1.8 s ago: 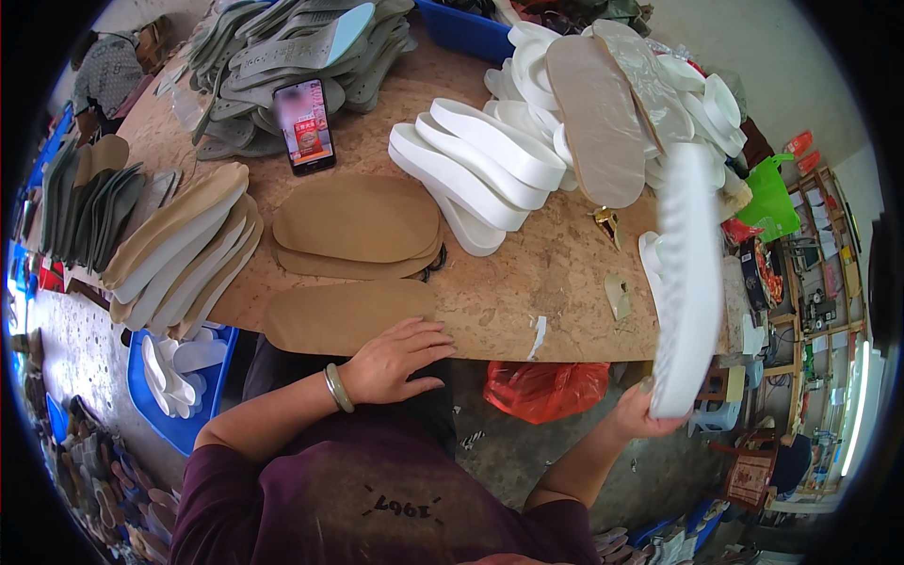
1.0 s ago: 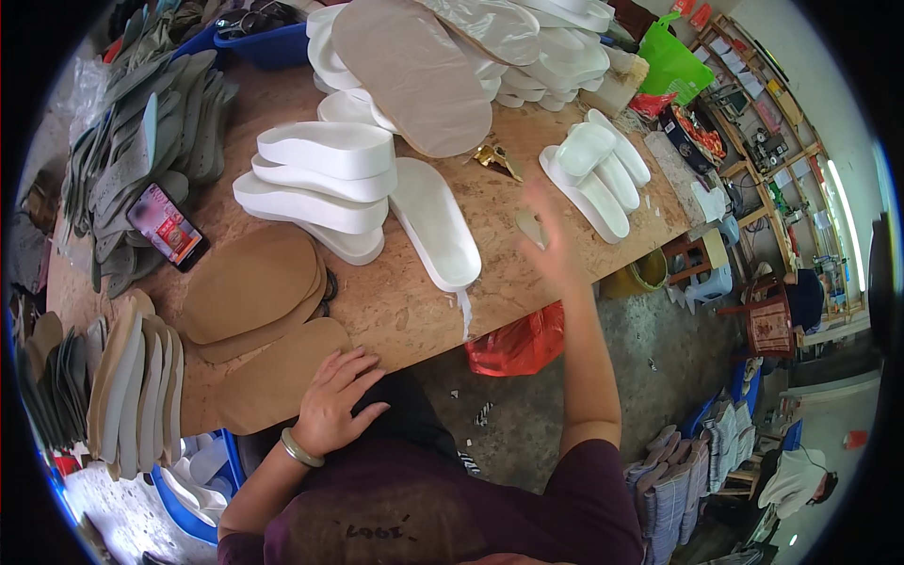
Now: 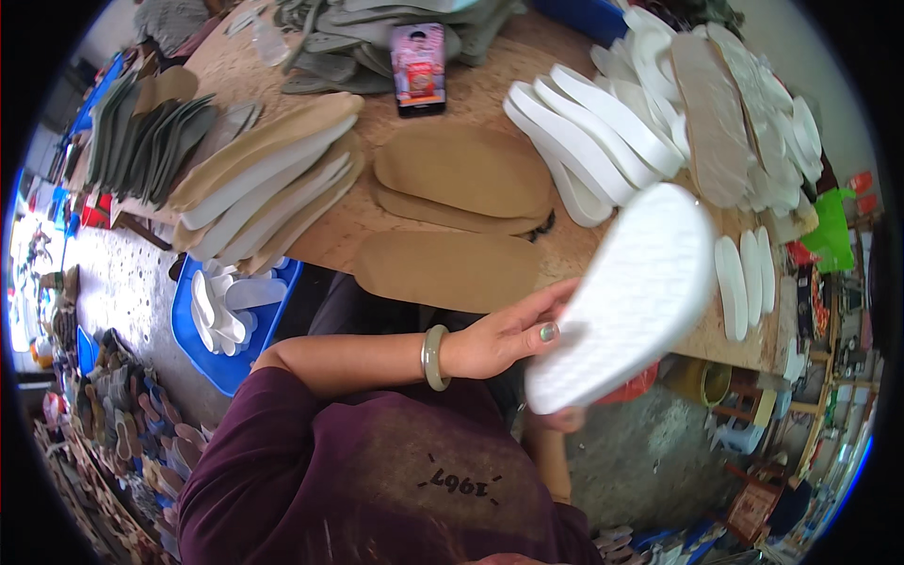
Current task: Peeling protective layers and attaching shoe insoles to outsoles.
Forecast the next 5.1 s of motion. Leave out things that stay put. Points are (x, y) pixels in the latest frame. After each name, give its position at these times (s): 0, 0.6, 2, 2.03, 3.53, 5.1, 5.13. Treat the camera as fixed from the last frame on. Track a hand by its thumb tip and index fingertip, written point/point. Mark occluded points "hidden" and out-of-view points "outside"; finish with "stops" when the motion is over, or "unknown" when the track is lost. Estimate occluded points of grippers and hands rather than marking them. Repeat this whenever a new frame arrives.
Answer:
white outsole: (624, 297) (402, 315) (445, 310) (501, 315) (463, 279) (473, 276) (472, 276)
left hand: (557, 345)/(576, 287) (432, 346)/(446, 285) (406, 319)/(407, 265) (395, 304)/(391, 247) (362, 298)/(358, 270) (422, 307)/(454, 266) (422, 307)/(454, 266)
right hand: (562, 378)/(583, 336) (581, 269)/(584, 218) (574, 321)/(585, 283) (586, 309)/(594, 274) (548, 285)/(555, 254) (533, 297)/(541, 272) (534, 297)/(541, 273)

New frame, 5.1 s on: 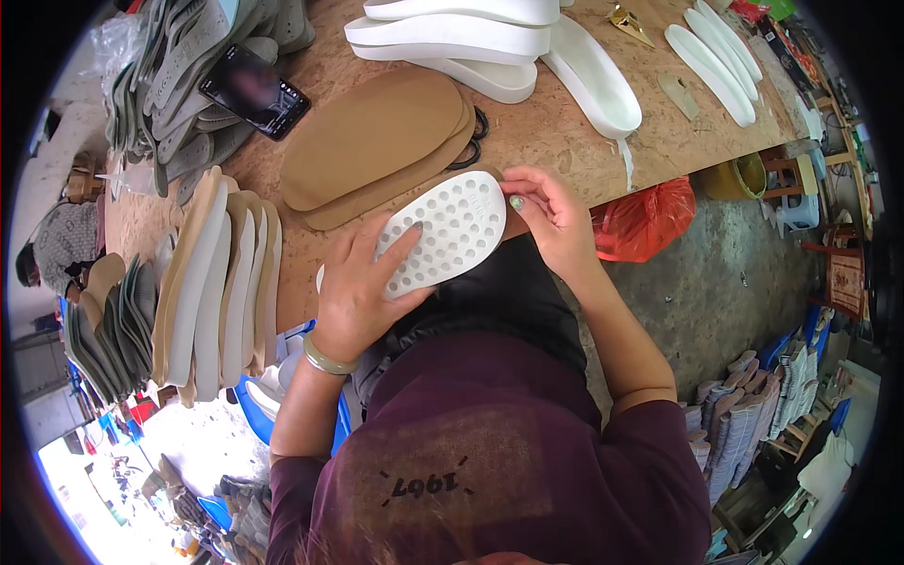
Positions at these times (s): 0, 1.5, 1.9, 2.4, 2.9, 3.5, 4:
tan insole: (431, 185) (473, 206) (475, 193) (475, 200) (476, 201) (474, 201) (466, 214)
left hand: (419, 287)/(415, 231) (404, 186)/(400, 171) (488, 294)/(470, 224) (482, 292)/(470, 225) (485, 279)/(480, 227) (446, 285)/(447, 245) (390, 252)/(373, 233)
right hand: (519, 200)/(509, 172) (557, 226)/(568, 186) (491, 281)/(469, 213) (530, 229)/(539, 152) (530, 232)/(529, 170) (482, 269)/(462, 223) (453, 297)/(429, 258)

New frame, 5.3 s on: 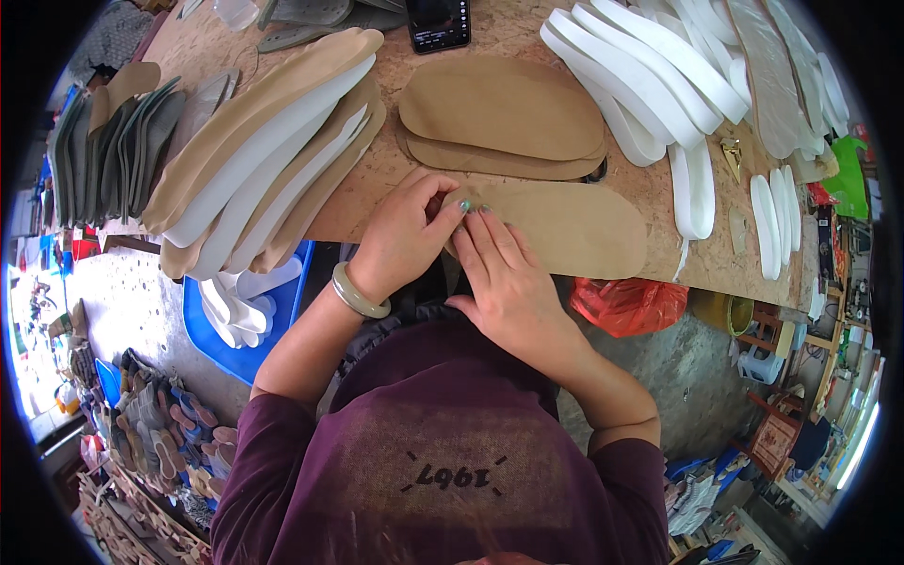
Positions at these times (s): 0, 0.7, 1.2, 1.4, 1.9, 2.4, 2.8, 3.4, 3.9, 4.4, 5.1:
tan insole: (548, 227) (529, 222) (529, 227) (511, 231) (537, 229) (523, 226) (512, 231) (535, 245) (441, 203) (162, 101) (187, 124)
left hand: (461, 205)/(453, 192) (473, 181)/(462, 183) (472, 191)/(457, 186) (463, 185)/(449, 185) (469, 181)/(455, 184) (438, 188)/(433, 190) (424, 183)/(416, 185) (512, 290)/(535, 237) (361, 269)/(372, 206) (194, 134)/(183, 111) (167, 147)/(159, 119)
right hand: (458, 302)/(461, 230) (498, 199)/(499, 162) (526, 200)/(528, 180) (503, 230)/(507, 194) (583, 309)/(577, 289) (595, 290)/(589, 281) (589, 295)/(614, 268) (580, 303)/(615, 265) (631, 288)/(634, 268) (600, 257)/(597, 241) (475, 140)/(471, 117)

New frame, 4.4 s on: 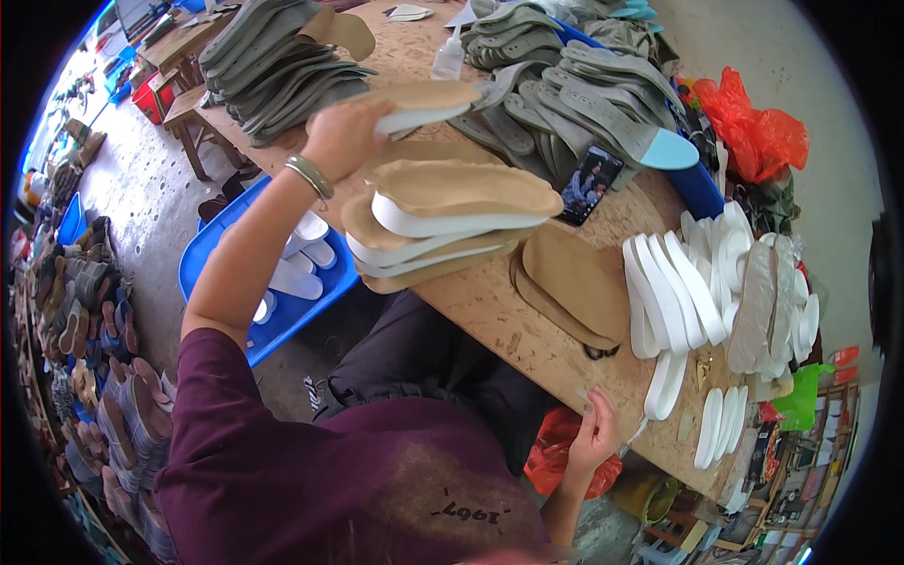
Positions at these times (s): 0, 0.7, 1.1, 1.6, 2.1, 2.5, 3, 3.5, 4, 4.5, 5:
tan insole: (405, 96) (414, 133) stops
tan insole: (573, 278) (573, 278) (575, 272) (595, 290) (601, 287) (589, 286) (579, 286) (578, 288) (568, 288) stops
tan insole: hidden hidden hidden (585, 290) (590, 284) (578, 278) (567, 276) (565, 276) (555, 276) stops
left hand: (382, 136)/(387, 110) (366, 125)/(377, 99) (496, 344)/(508, 333) (576, 323)/(573, 311) (576, 321)/(578, 322) (574, 317)/(576, 317) (572, 317)/(573, 313) (565, 318)/(567, 312) (558, 320)/(559, 314) stops
right hand: (592, 406)/(596, 395) (555, 295)/(563, 280) (571, 286)/(572, 282) (567, 329)/(580, 324) (581, 333)/(594, 321) (589, 327)/(595, 316) (585, 323)/(592, 314) (583, 323)/(587, 316) (573, 322)/(579, 317) stops

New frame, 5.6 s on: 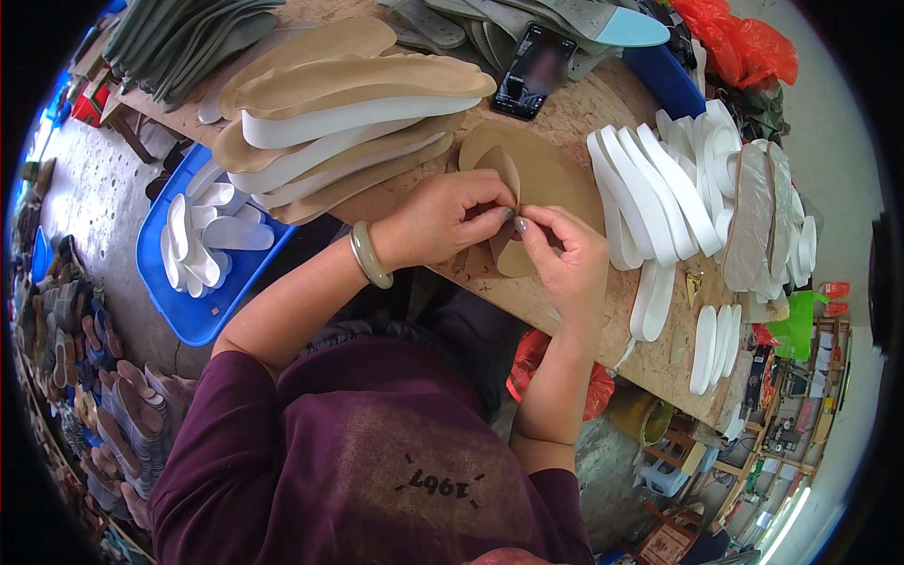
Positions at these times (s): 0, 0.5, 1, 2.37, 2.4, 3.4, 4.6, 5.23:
tan insole: (511, 185) (512, 184) (549, 217) (684, 341) (686, 336) (527, 180) stops
tan insole: (493, 167) (498, 167) (516, 198) (496, 275) stops
white outsole: (703, 349) (703, 349) (703, 349) hidden hidden (702, 335) (668, 303) (668, 303)
left hand: (502, 218)/(505, 211) (514, 222)/(499, 214) (531, 242)/(524, 259) (422, 265)/(417, 257) (426, 270)/(423, 259) (503, 331)/(533, 312) (487, 334)/(527, 309) (494, 338)/(533, 313)
right hand: (528, 220)/(529, 213) (524, 217)/(526, 210) (632, 283)/(651, 237) (725, 366)/(722, 349) (725, 360)/(723, 344) (688, 363)/(706, 368) (700, 352)/(715, 366) (708, 359)/(707, 367)

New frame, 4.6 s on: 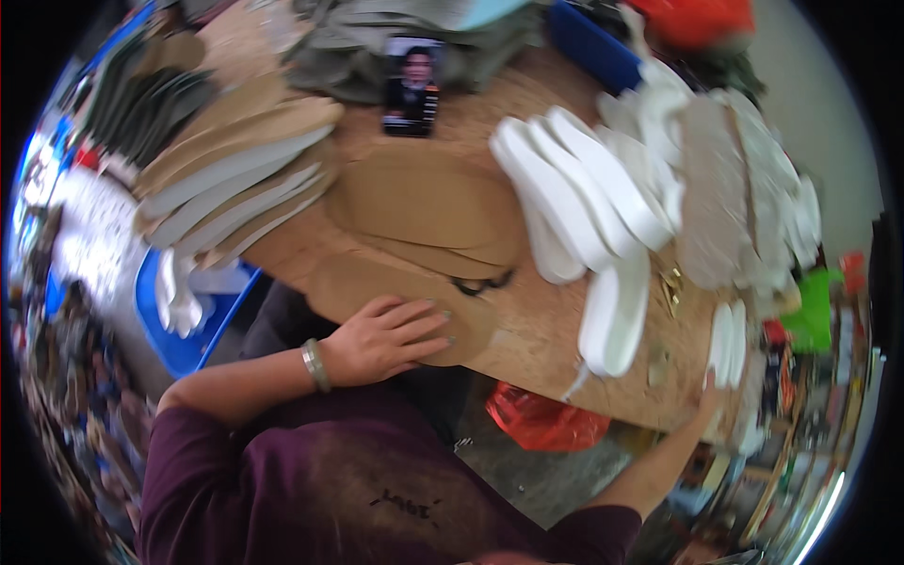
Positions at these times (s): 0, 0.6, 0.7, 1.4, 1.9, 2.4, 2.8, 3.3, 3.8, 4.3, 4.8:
white outsole: (722, 343) (720, 352) (718, 348) (725, 364) (638, 315) stops
white outsole: (737, 342) (737, 342) (737, 342) (737, 342) (737, 342) (737, 342) (739, 335) (751, 351) (744, 339) (462, 434) (337, 299)
left hand: (409, 364)/(444, 337) (419, 368)/(453, 341) (419, 369)/(452, 341) (410, 364)/(446, 340) (399, 359)/(433, 335) (421, 363)/(453, 331) (420, 374)/(444, 344) (410, 375)/(431, 350) (428, 370)/(449, 353) (460, 426)/(506, 344) (298, 334)/(380, 332)
right hand: (710, 367)/(731, 380) (717, 375)/(718, 384) (716, 376)/(717, 385) (702, 390)/(716, 390) (691, 345)/(710, 330) (737, 366)/(748, 366) (731, 370)/(737, 377) (741, 367)/(759, 359) (738, 365)/(758, 357) (581, 437)/(640, 417) (378, 303)/(436, 252)

